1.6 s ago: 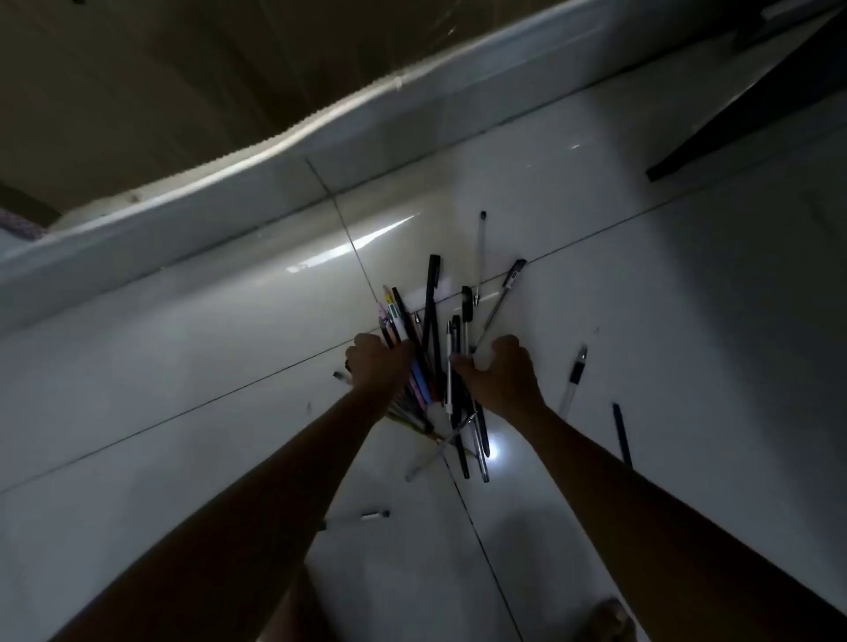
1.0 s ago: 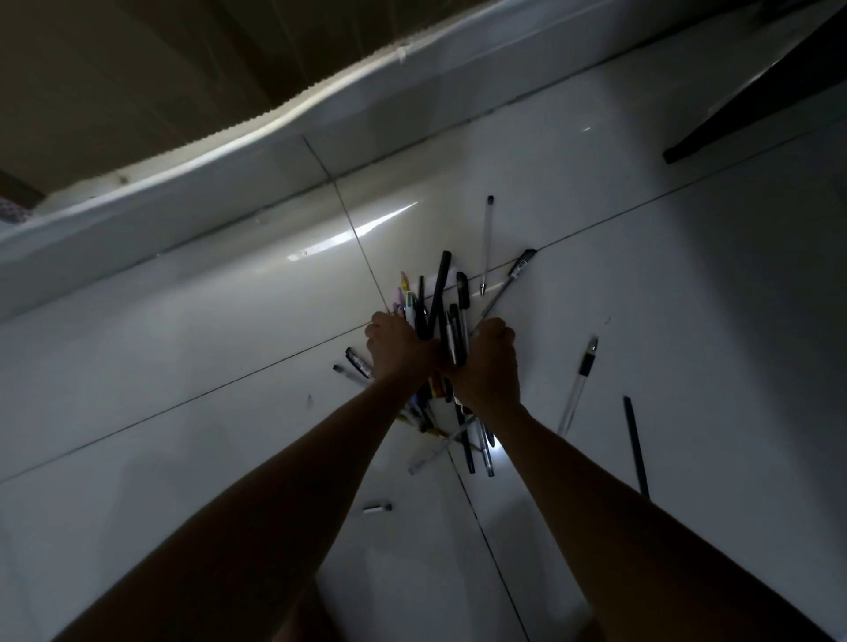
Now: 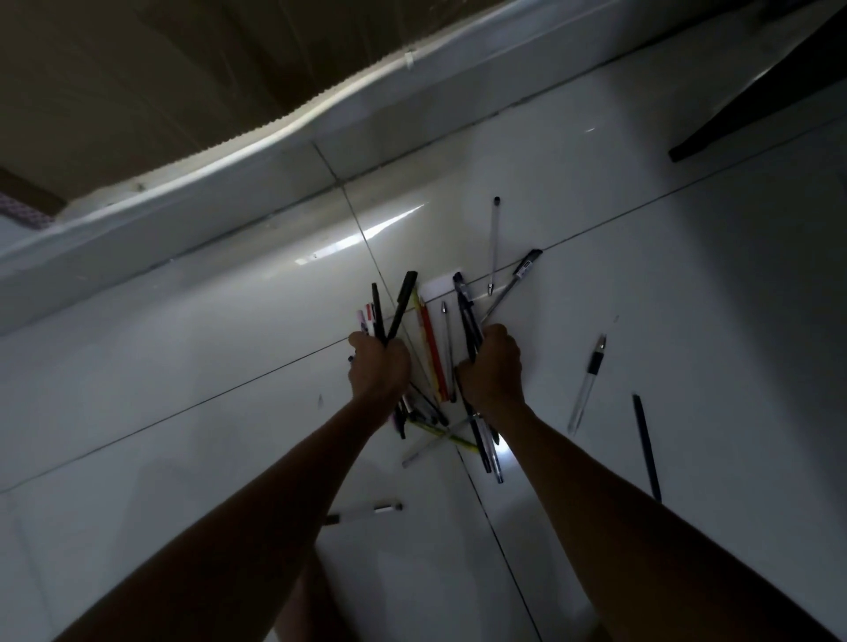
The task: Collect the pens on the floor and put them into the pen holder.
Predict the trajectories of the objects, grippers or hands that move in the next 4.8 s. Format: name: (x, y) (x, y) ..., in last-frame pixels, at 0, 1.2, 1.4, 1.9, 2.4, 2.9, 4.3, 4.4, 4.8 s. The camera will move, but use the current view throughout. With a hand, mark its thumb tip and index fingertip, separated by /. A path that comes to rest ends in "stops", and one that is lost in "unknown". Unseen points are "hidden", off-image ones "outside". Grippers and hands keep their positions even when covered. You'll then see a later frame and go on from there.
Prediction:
bunch of mixed pens and pencils: (389, 344) (417, 340) (417, 338) (424, 335) (420, 331) (392, 317) (452, 324) (472, 330) hidden
bunch of black and clear pens: (472, 338) (463, 335) (464, 333) (498, 305) (479, 282) (467, 280) (575, 305) (619, 306) hidden
left hand: (391, 346)/(377, 342) (434, 345)/(413, 350) (432, 344)/(412, 347) (441, 345)/(416, 347) (436, 332)/(417, 341) (410, 320)/(402, 322) (519, 296)/(502, 329) (568, 279)/(542, 337) unknown
right hand: (470, 365)/(483, 338) (437, 345)/(460, 340) (436, 344)/(455, 342) (478, 307)/(496, 306) (460, 285)/(480, 287) (448, 285)/(473, 285) (520, 272)/(516, 298) (557, 265)/(537, 296) unknown

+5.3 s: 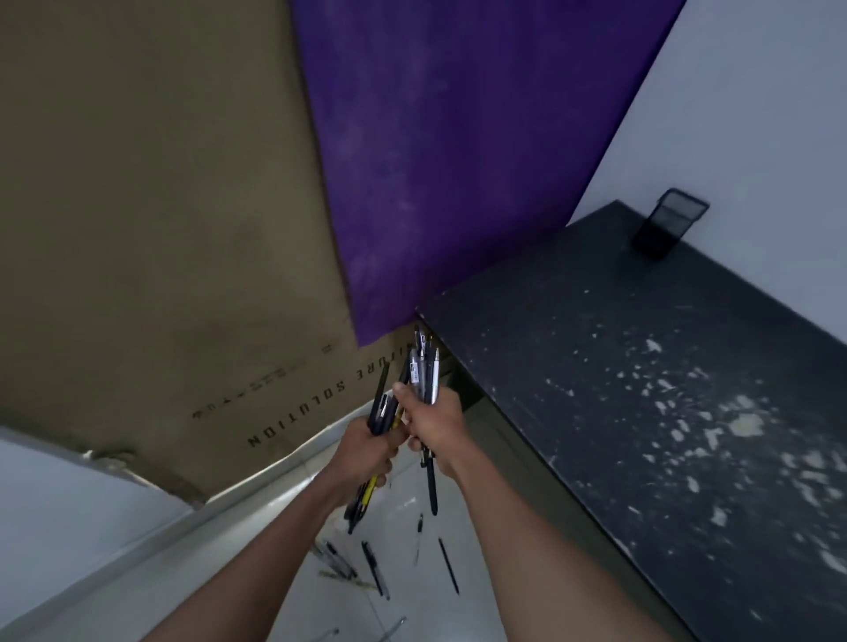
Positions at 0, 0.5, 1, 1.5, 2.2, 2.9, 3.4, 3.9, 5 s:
bunch of mixed pens and pencils: (379, 430) (457, 361) (566, 289) (634, 199) (720, 134) (717, 109) (706, 130) (697, 146) (710, 170)
bunch of black and clear pens: (426, 404) (525, 330) (652, 264) (738, 203) (801, 146) (783, 114) (758, 136) (743, 149) (723, 173)
left hand: (407, 428)/(399, 438) (475, 371)/(479, 371) (559, 305)/(565, 308) (638, 218)/(630, 217) (727, 138)/(708, 151) (709, 121)/(711, 115) (709, 137)/(705, 135) (708, 151)/(705, 156) (706, 150)/(712, 151)
right hand: (395, 384)/(401, 401) (459, 317)/(479, 326) (551, 271)/(572, 276) (675, 191)/(674, 217) (767, 145)/(760, 161) (760, 109)/(749, 127) (735, 134)/(723, 147) (721, 146)/(711, 153) (748, 147)/(716, 157)

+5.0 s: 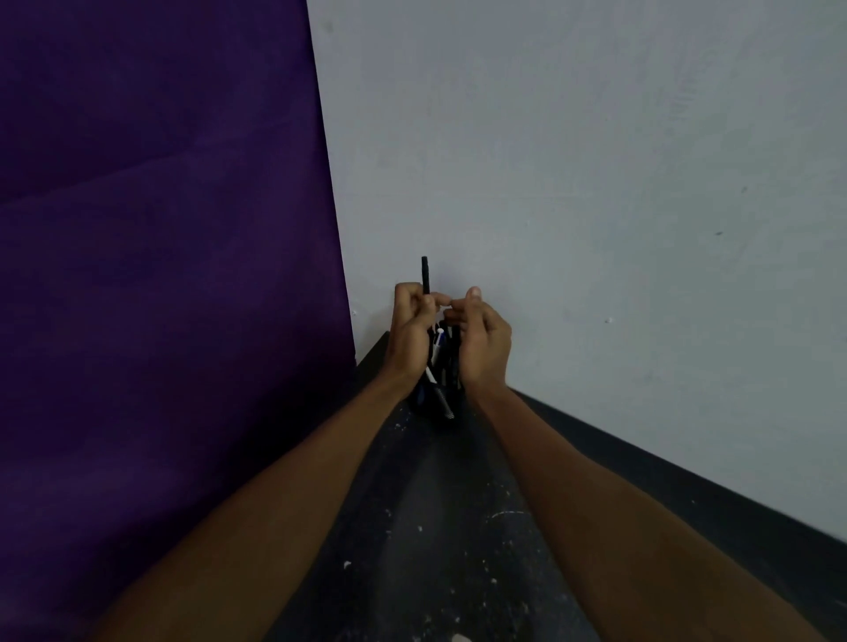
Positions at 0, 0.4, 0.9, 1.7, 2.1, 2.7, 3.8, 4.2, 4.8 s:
bunch of mixed pens and pencils: (434, 347) (429, 355) (422, 367) (428, 372) (426, 367) hidden (390, 473) (390, 473) hidden
bunch of black and clear pens: (453, 347) (444, 351) (437, 361) (451, 353) (447, 351) hidden (418, 501) (418, 501) hidden
left hand: (430, 299)/(437, 300) (430, 297)/(436, 300) (409, 284)/(419, 303) (420, 326)/(439, 342) (418, 325)/(435, 343) (337, 352)/(343, 364) outside outside outside
right hand: (474, 291)/(444, 308) (464, 293)/(436, 310) (437, 312)/(433, 321) (434, 339)/(452, 332) (430, 349)/(454, 325) (385, 340)/(412, 326) outside outside outside

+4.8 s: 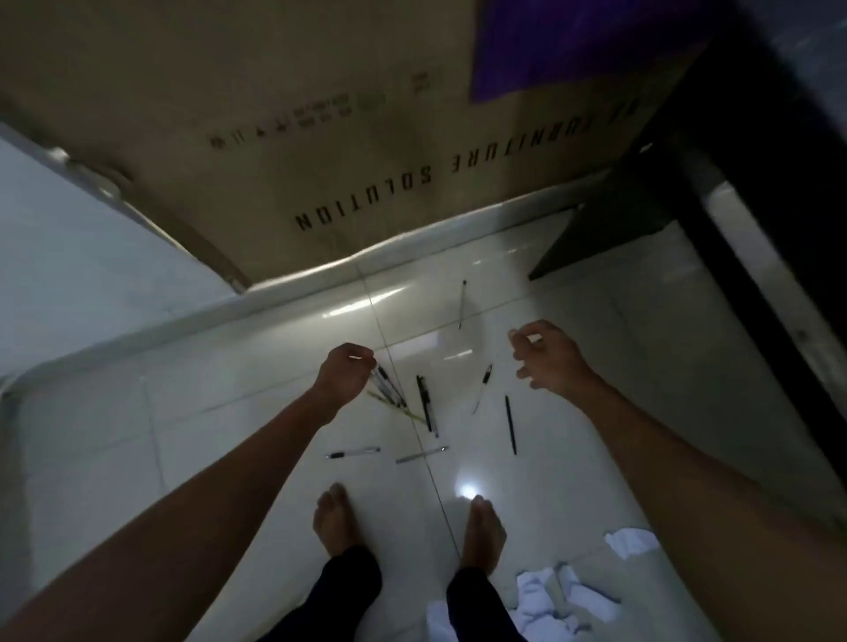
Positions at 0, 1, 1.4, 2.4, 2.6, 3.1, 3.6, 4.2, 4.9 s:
bunch of clear pens with yellow pencil: (389, 389) (389, 389) (389, 389) (396, 371) (396, 371) (400, 386) (410, 428) (406, 382) (399, 377)
small bunch of black pens: hidden (509, 427) (500, 412) (456, 385) (440, 386) (430, 399) (461, 367) (462, 314) (442, 384)
left hand: (370, 364)/(374, 360) (361, 441)/(359, 455) (360, 421)/(363, 421) (389, 386)/(384, 376) (389, 388)/(381, 375) (395, 410)/(393, 400) (427, 455)/(421, 436) (417, 402)/(416, 405) (412, 375)/(410, 383)
right hand: (506, 333)/(515, 341) (499, 423)/(524, 422) (498, 405)/(505, 406) (451, 382)/(456, 380) (433, 382)/(440, 380) (418, 400)/(429, 391) (456, 360)/(461, 362) (445, 318)/(465, 312) (428, 365)/(429, 376)

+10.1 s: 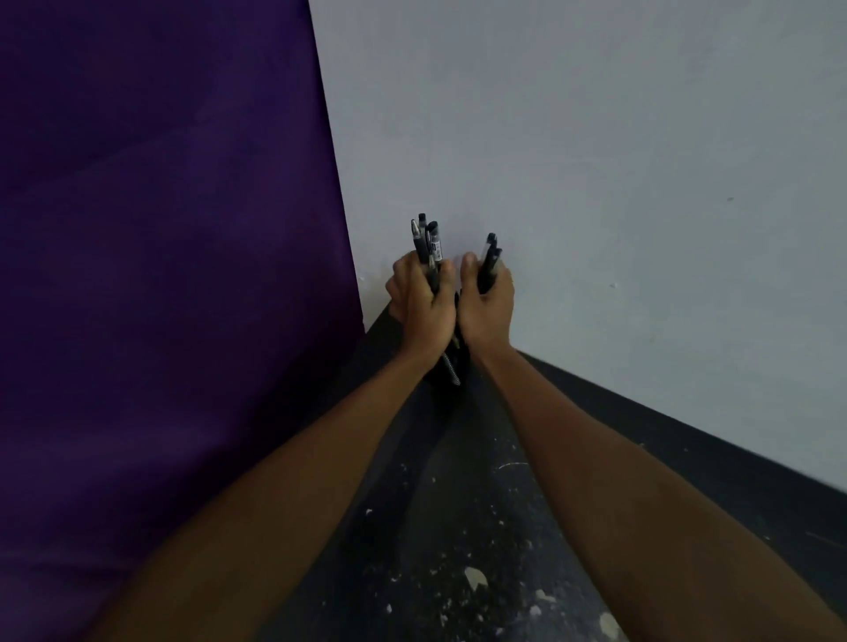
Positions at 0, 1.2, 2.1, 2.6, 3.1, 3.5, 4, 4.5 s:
bunch of clear pens with yellow pencil: (433, 271) (441, 317) (443, 316) (438, 311) stops
small bunch of black pens: (484, 281) (466, 304) (458, 322) (466, 317) stops
clear ballpoint pen: hidden hidden hidden (397, 288) (368, 360) (362, 369) (392, 298) (431, 325)
left hand: (449, 263)/(437, 256) (435, 253)/(464, 262) (402, 249)/(444, 269) (390, 260)/(431, 279) (359, 313)/(370, 325) (366, 378)/(362, 373) (400, 310)/(393, 290) (449, 333)/(445, 317)
right hand: (469, 256)/(464, 274) (452, 263)/(437, 277) (448, 274)/(434, 260) (458, 331)/(452, 277) (429, 347)/(445, 270) (431, 330)/(445, 277) (426, 331)/(466, 271) (437, 373)/(474, 285)

